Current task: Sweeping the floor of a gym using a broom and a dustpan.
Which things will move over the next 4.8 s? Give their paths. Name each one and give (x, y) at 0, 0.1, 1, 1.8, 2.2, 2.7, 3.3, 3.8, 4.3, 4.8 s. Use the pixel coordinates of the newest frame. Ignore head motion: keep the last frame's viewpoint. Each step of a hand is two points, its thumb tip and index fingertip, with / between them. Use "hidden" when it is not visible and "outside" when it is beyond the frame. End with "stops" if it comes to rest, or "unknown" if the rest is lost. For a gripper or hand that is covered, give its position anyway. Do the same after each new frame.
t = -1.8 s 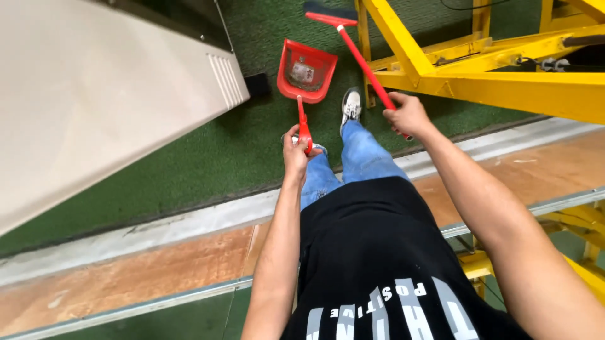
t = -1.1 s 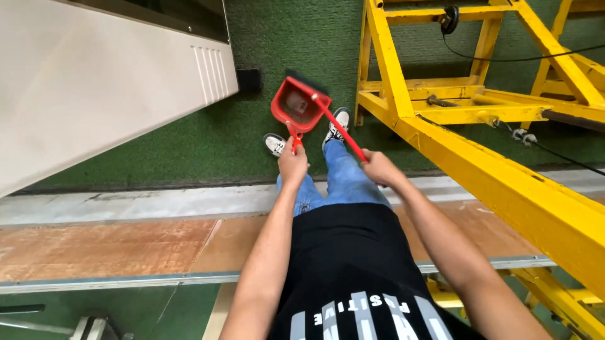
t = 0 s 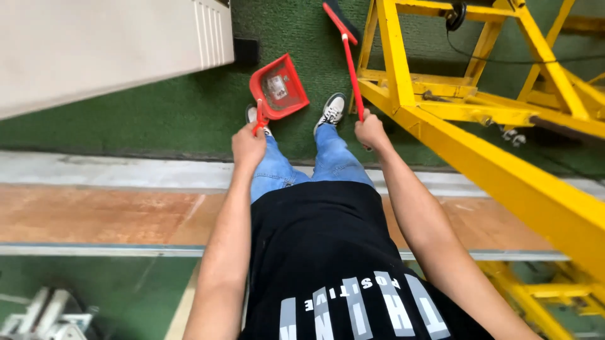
red dustpan: (279, 89) (244, 102) outside (419, 299) (344, 274) (122, 211) (74, 174) (37, 248) outside outside
red broom: (353, 74) (316, 98) outside (415, 323) (371, 278) (155, 242) (148, 181) (105, 241) (86, 226) (65, 226)
left hand: (260, 127)/(258, 121) (229, 141)/(227, 134) outside (396, 313)/(399, 306) (311, 294)/(313, 282) (92, 239)/(101, 226) (68, 215)/(71, 200) (31, 291)/(33, 280) (11, 298)/(14, 289) outside
right hand: (358, 124)/(360, 118) (322, 143)/(324, 134) outside outside (358, 307)/(359, 296) (163, 288)/(169, 274) (157, 226)/(164, 214) (131, 280)/(140, 258) (106, 264)/(115, 251) (99, 271)/(104, 260)

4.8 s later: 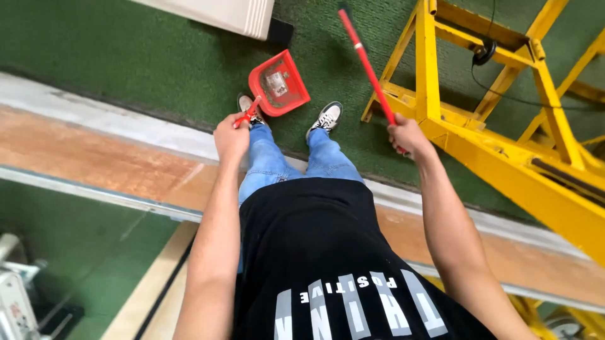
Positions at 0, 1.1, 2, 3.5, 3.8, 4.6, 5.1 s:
red dustpan: (278, 85) (226, 140) (298, 203) (130, 221) (95, 181) outside outside
red broom: (372, 77) (298, 192) (316, 232) (152, 257) (149, 214) outside outside
left hand: (244, 120)/(242, 114) (190, 166)/(196, 153) (261, 224)/(267, 209) (86, 224)/(98, 215) (55, 197)/(71, 183) outside outside
right hand: (390, 128)/(386, 122) (276, 225)/(281, 214) (312, 262)/(310, 253) (133, 277)/(136, 271) (120, 225)/(127, 223) outside outside

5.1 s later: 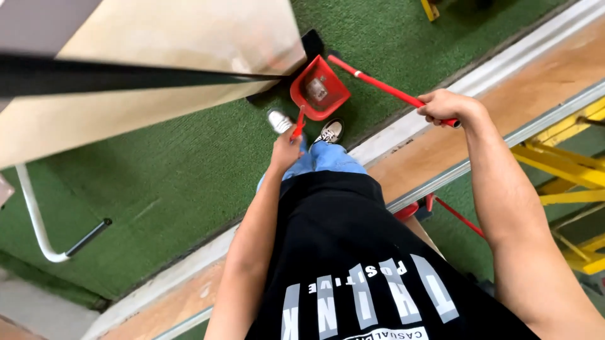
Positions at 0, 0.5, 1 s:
red dustpan: (319, 90) (153, 222) (29, 295)
red broom: (389, 90) (225, 206) (59, 302)
left hand: (301, 137)/(296, 125) (131, 248)/(135, 238) (18, 317)/(24, 308)
right hand: (418, 113)/(413, 110) (227, 228)/(230, 220) (59, 322)/(65, 316)

